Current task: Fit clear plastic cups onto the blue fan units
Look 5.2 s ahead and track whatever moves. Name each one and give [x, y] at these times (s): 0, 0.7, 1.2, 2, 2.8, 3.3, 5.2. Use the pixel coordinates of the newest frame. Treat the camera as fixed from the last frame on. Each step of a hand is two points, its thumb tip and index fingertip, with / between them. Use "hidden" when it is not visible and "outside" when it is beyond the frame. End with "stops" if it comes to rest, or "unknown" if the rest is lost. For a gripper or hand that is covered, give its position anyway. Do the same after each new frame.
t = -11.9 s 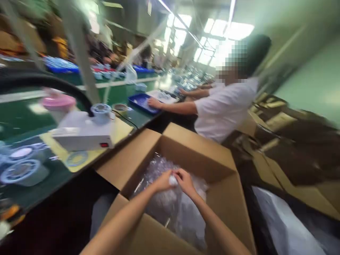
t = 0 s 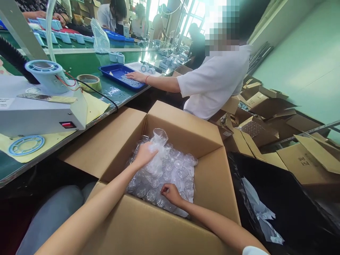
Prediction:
bunch of crumpled clear plastic wrappers: [156, 154] [157, 156] [156, 159] [153, 169] [152, 160] [153, 175] [140, 178]
left hand: [156, 150]/[155, 151] [156, 152]/[155, 153] [156, 156]/[155, 158] [158, 159]/[157, 161] [152, 153]/[151, 155] [153, 172]/[156, 159] [148, 180]/[152, 173]
right hand: [160, 190]/[162, 192] [167, 188]/[168, 188] [161, 191]/[162, 190] [162, 162]/[160, 160] [152, 189]/[152, 188] [162, 183]/[163, 184] [157, 169]/[158, 169]

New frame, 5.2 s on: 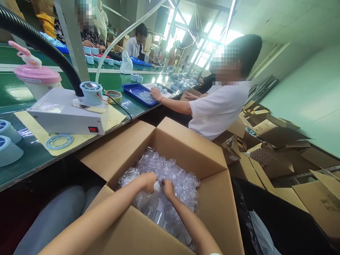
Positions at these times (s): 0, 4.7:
right hand: [158, 184]/[160, 183] [168, 172]/[168, 171]

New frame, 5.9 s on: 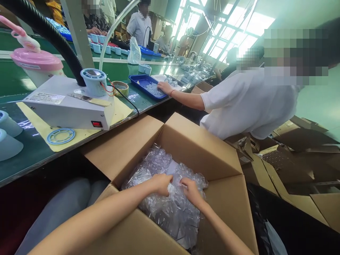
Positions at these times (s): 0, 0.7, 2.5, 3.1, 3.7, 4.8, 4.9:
bunch of crumpled clear plastic wrappers: [165, 198] [169, 198] [169, 199] [169, 200] [172, 201] stops
left hand: [166, 198]/[173, 182] [169, 193]/[168, 191] [169, 194]/[170, 192] [169, 194]/[170, 191] [174, 197]/[175, 196] stops
right hand: [180, 187]/[180, 192] [176, 172]/[177, 170] unknown

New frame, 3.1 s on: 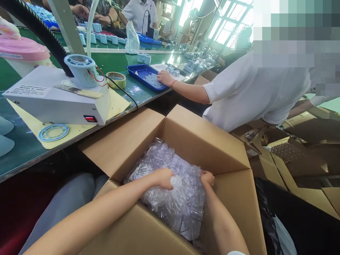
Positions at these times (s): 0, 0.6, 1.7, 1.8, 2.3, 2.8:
left hand: [170, 189]/[171, 185] [174, 192]/[176, 191] [173, 192]/[175, 189] [172, 191]/[176, 189] [172, 187]/[175, 185] [169, 182]/[171, 181]
right hand: [200, 171]/[201, 172] [179, 173]/[179, 171] [202, 176]/[203, 174] [202, 179]/[204, 178] [202, 173]/[203, 175] [197, 183]/[196, 186]

